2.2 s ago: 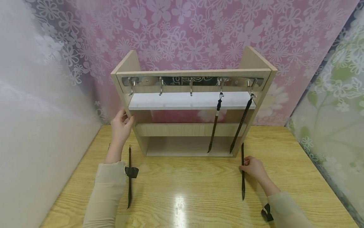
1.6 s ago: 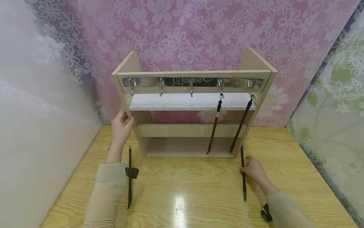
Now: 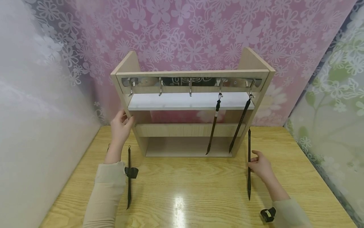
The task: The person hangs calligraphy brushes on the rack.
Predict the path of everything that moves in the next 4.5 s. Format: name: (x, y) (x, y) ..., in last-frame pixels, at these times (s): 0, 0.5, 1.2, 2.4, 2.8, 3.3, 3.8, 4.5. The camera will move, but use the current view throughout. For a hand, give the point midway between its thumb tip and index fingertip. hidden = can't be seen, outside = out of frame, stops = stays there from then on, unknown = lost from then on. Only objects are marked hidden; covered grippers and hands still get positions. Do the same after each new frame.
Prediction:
black calligraphy brush: (249, 164) (251, 160) (256, 154) (233, 147) (222, 144) (209, 141) (199, 138) (196, 136)
right hand: (253, 157) (254, 156) (258, 152) (234, 151) (223, 148) (211, 146) (202, 143) (199, 141)

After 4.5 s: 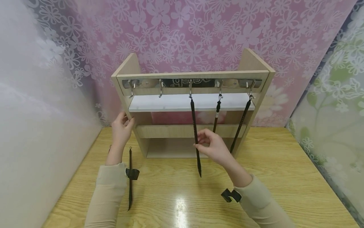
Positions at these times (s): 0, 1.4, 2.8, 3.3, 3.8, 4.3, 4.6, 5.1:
black calligraphy brush: (196, 137) (194, 135) (190, 127) stops
right hand: (199, 142) (197, 139) (194, 133) (199, 135) (215, 134) (230, 131) (237, 129) (253, 125)

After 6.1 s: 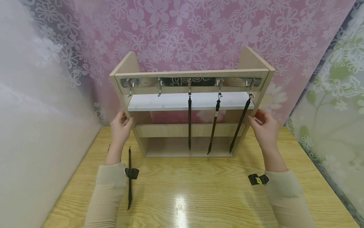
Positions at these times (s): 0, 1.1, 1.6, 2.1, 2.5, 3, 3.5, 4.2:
left hand: (137, 114) (137, 113) (137, 118) (133, 128) (133, 135) (134, 144) (132, 153) (132, 161)

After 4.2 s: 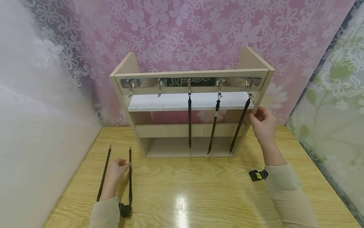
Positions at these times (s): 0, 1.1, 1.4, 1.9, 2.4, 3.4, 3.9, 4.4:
dark brown calligraphy brush: (130, 179) (129, 178) (128, 178) (125, 175) (121, 158) (127, 139) (141, 136) (156, 134)
left hand: (132, 162) (134, 168) (133, 170) (130, 166) (126, 152) (133, 140) (147, 136) (161, 134)

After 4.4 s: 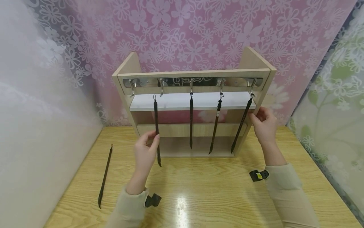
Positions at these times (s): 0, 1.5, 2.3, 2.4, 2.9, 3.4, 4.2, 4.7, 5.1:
dark brown calligraphy brush: (158, 133) (164, 131) (165, 126) stops
left hand: (163, 133) (169, 130) (170, 126) (170, 126) (170, 125) (163, 131) (128, 149) (111, 160) (109, 163)

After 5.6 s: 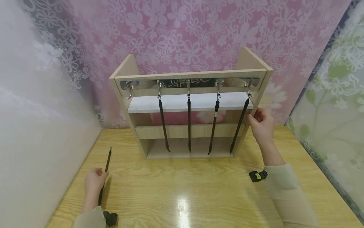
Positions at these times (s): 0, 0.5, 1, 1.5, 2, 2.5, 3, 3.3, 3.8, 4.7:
dark brown calligraphy brush: (105, 179) (106, 179) (105, 180) (106, 179) (106, 179) (107, 177) (108, 172) (108, 168) (111, 159) (116, 149)
left hand: (109, 170) (111, 172) (110, 173) (110, 175) (110, 175) (111, 173) (111, 169) (111, 165) (115, 158) (121, 150)

